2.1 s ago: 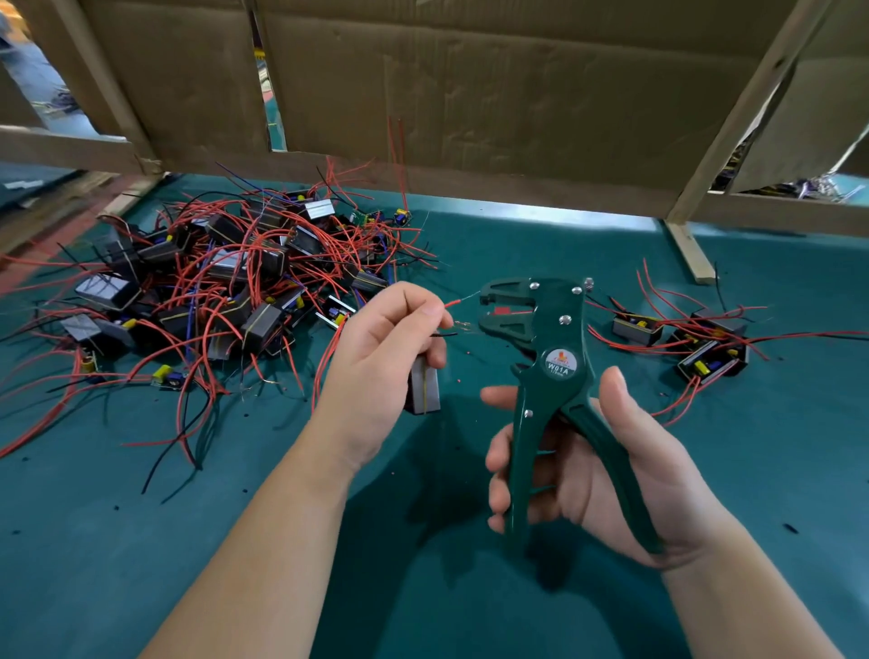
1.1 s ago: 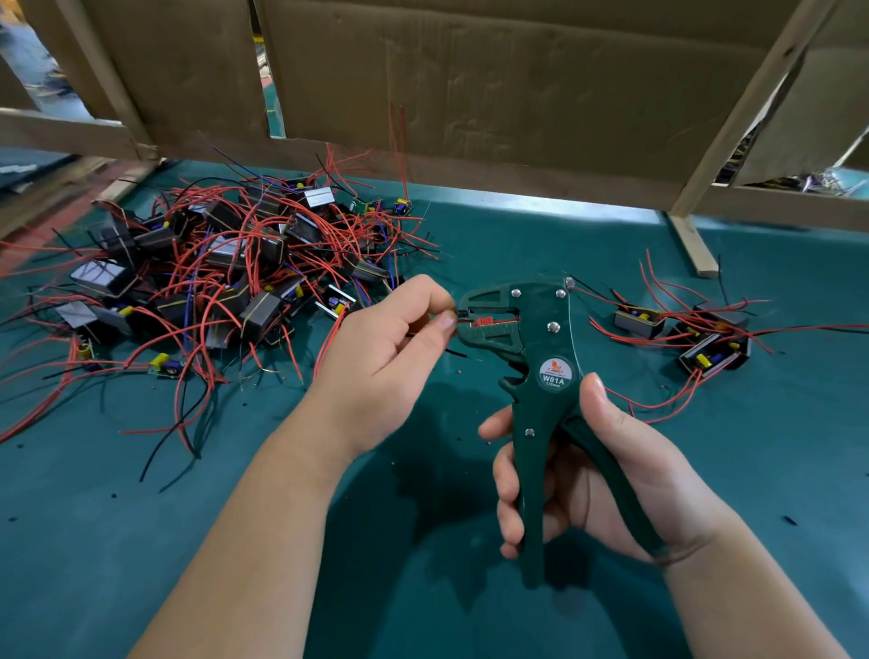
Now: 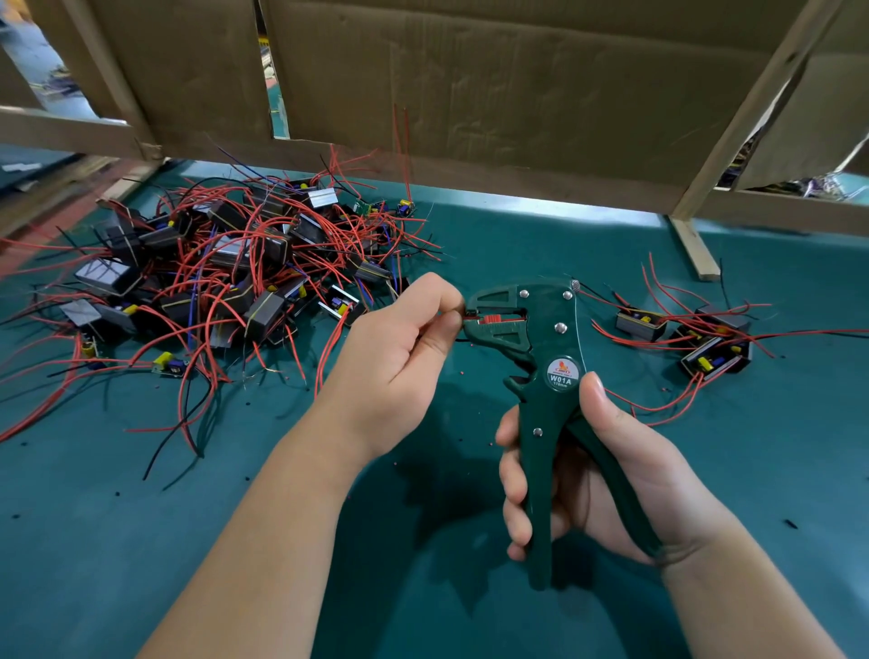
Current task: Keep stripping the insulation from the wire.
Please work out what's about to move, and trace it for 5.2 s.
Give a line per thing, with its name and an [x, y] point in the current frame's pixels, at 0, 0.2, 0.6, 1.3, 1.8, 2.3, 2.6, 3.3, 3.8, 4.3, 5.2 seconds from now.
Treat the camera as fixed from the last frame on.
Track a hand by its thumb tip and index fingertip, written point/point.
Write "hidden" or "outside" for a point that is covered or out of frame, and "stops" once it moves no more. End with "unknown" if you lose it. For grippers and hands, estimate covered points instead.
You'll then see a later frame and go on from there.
green wire stripper: [559, 374] [561, 374] [545, 372] [535, 369] [527, 378] [577, 342] [590, 336] [589, 339] [580, 342] [545, 366] [551, 370]
left hand: [455, 313]/[457, 331] [456, 309]/[457, 330] [446, 309]/[446, 322] [436, 303]/[448, 330] [431, 299]/[436, 320] [490, 358]/[483, 374] [469, 354]/[476, 337] [481, 355]/[480, 349] [453, 314]/[454, 335] [447, 301]/[447, 326] [449, 304]/[456, 322]
right hand: [580, 378]/[490, 438] [581, 374]/[494, 440] [566, 366]/[489, 438] [560, 387]/[467, 422] [549, 396]/[456, 432] [564, 395]/[482, 358] [544, 394]/[506, 351] [551, 407]/[495, 357] [568, 404]/[496, 360] [533, 431]/[467, 397] [549, 394]/[471, 413]

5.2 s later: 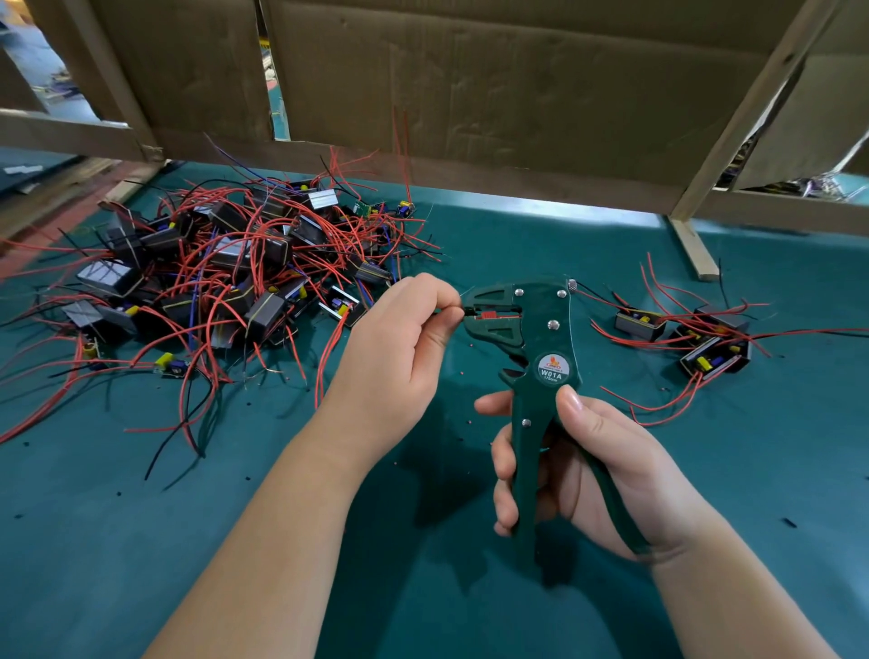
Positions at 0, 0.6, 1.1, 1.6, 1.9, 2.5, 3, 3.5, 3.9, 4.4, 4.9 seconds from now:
green wire stripper: [550, 370] [547, 369] [582, 342] [542, 350] [681, 325] [672, 321] [662, 323] [592, 336] [590, 339] [543, 358] [571, 343]
black module with red and black wires: hidden hidden hidden [480, 373] hidden hidden hidden [665, 366] stops
black module with red and black wires: [341, 303] [341, 303] [341, 303] [341, 303] [341, 303] [340, 281] [357, 233] [525, 348] [513, 349] [461, 362] [441, 378]
left hand: [448, 304]/[456, 322] [440, 304]/[449, 299] [442, 303]/[451, 297] [431, 305]/[427, 282] [324, 291]/[328, 247] [329, 282]/[337, 288] [355, 266]/[361, 270] [477, 352]/[496, 354] [434, 299]/[457, 330] [433, 298]/[448, 303] [430, 296]/[452, 300]
right hand: [548, 393]/[471, 412] [544, 376]/[488, 418] [568, 372]/[501, 364] [539, 412]/[461, 374] [627, 372]/[633, 368] [625, 367]/[626, 358] [616, 369]/[612, 356] [588, 406]/[505, 362] [568, 407]/[496, 359] [528, 436]/[466, 385] [554, 419]/[495, 368]

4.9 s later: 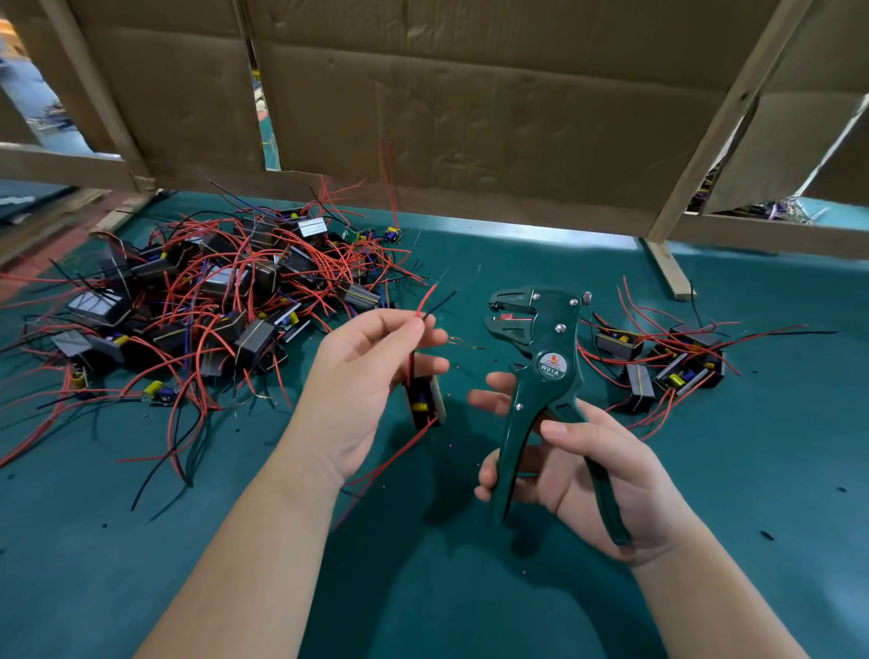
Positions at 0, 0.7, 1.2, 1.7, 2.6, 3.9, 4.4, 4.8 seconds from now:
green wire stripper: [549, 367] [540, 383] [541, 391] [538, 393] [521, 403] [531, 401] [530, 400] [523, 379]
black module with red and black wires: [425, 402] [402, 433] hidden hidden hidden hidden hidden hidden
left hand: [415, 322]/[436, 326] [442, 332]/[446, 355] [447, 344]/[450, 361] [444, 347]/[444, 365] [435, 361]/[426, 380] [440, 356]/[433, 375] [440, 355]/[433, 372] [426, 348]/[436, 359]
right hand: [532, 441]/[478, 391] [529, 445]/[463, 412] [528, 446]/[470, 430] [528, 427]/[467, 437] [515, 447]/[466, 445] [522, 434]/[469, 445] [526, 426]/[472, 447] [518, 395]/[470, 419]

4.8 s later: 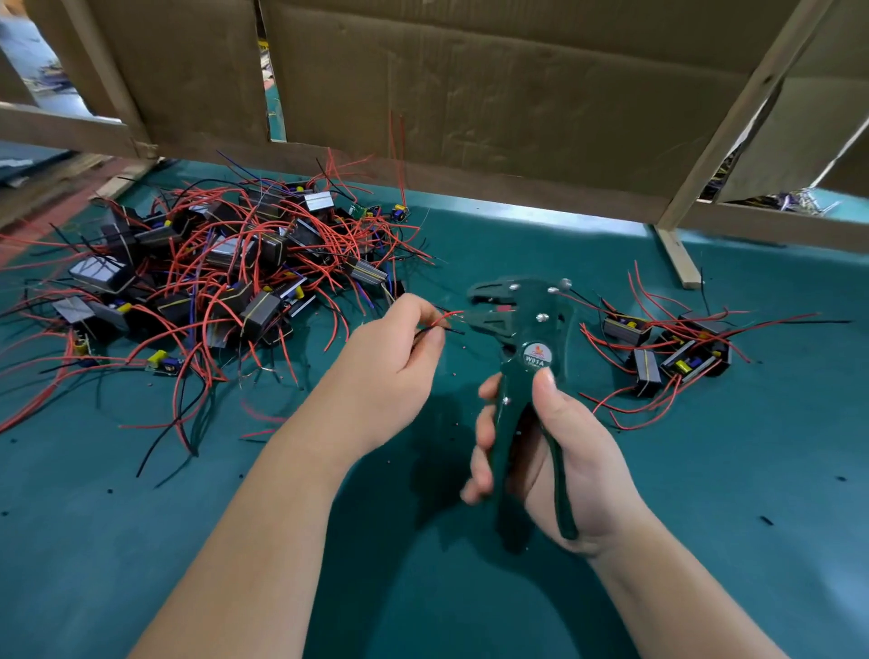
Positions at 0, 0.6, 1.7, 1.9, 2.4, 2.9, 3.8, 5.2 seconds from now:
green wire stripper: [535, 357] [535, 370] [537, 379] [533, 382] [535, 396] [541, 387] [532, 391] [532, 387]
left hand: [436, 325]/[446, 337] [444, 311]/[442, 333] [444, 336]/[434, 350] [441, 340]/[433, 352] [435, 358]/[416, 374] [440, 345]/[433, 362] stops
right hand: [530, 373]/[479, 396] [532, 419]/[459, 410] [535, 427]/[471, 431] [532, 433]/[468, 435] [533, 445]/[477, 452] [540, 417]/[490, 446] [538, 421]/[483, 450] [539, 407]/[487, 447]

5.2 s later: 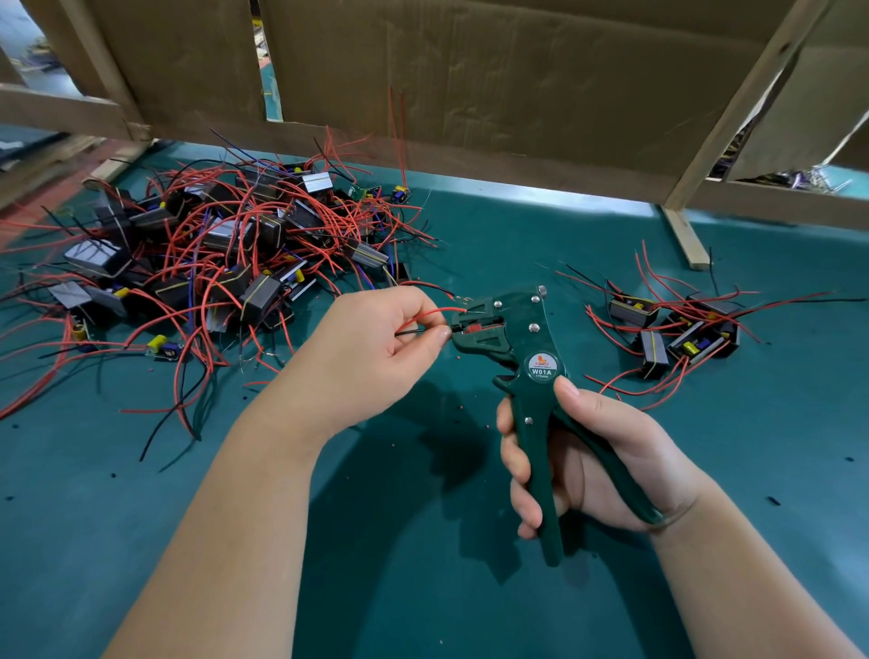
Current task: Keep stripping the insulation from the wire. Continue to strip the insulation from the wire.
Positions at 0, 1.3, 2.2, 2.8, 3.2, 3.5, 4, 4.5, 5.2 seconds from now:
green wire stripper: [539, 368] [527, 341] [527, 340] [681, 295] [716, 284] [635, 298] [637, 302] [625, 305] [613, 309]
black module with red and black wires: hidden [456, 385] [457, 391] [570, 357] [639, 336] [688, 321] stops
left hand: [443, 331]/[437, 345] [426, 285]/[442, 257] [339, 259]/[362, 259] [316, 255]/[336, 276] [332, 294]/[335, 252] [376, 301]/[377, 279] [333, 250]/[408, 276] [335, 262]/[336, 242] [247, 218]/[233, 183]
right hand: [546, 388]/[492, 430] [514, 398]/[437, 363] [518, 425]/[442, 376] [649, 357]/[607, 324] [680, 333]/[649, 309] [604, 342]/[594, 334] [615, 349]/[576, 326] [605, 358]/[559, 328] [592, 361]/[547, 339]

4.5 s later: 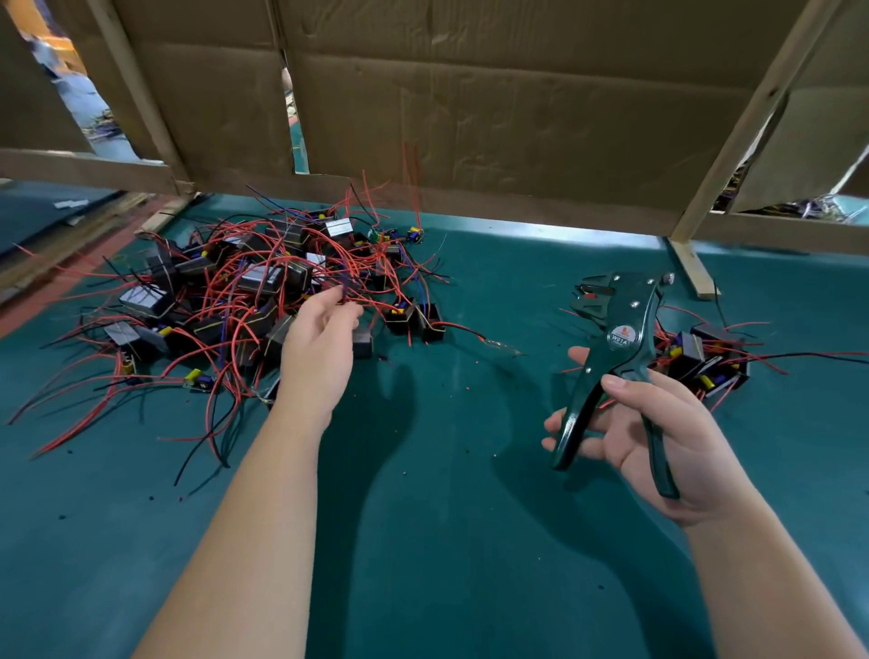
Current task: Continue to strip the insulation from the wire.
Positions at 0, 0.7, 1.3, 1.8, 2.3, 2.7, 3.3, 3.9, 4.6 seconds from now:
green wire stripper: [622, 338] [610, 342] [606, 345] stops
black module with red and black wires: hidden hidden [262, 254] [369, 280] [385, 315] [390, 310] [493, 291] [450, 310] [472, 332]
left hand: [352, 301]/[353, 282] [275, 263]/[264, 233] [293, 256]/[265, 246] [356, 245]/[380, 238] [330, 246]/[367, 192] [415, 331]/[372, 314] [511, 303]/[478, 305] [463, 310]/[428, 319] [452, 315]/[480, 334]
right hand: [602, 389]/[562, 360] [589, 392]/[550, 370] [578, 402]/[545, 368] [592, 391]/[554, 369] [592, 391]/[560, 362] [587, 396]/[555, 379] [591, 394]/[545, 372] [588, 391]/[547, 371] [600, 391]/[536, 369]

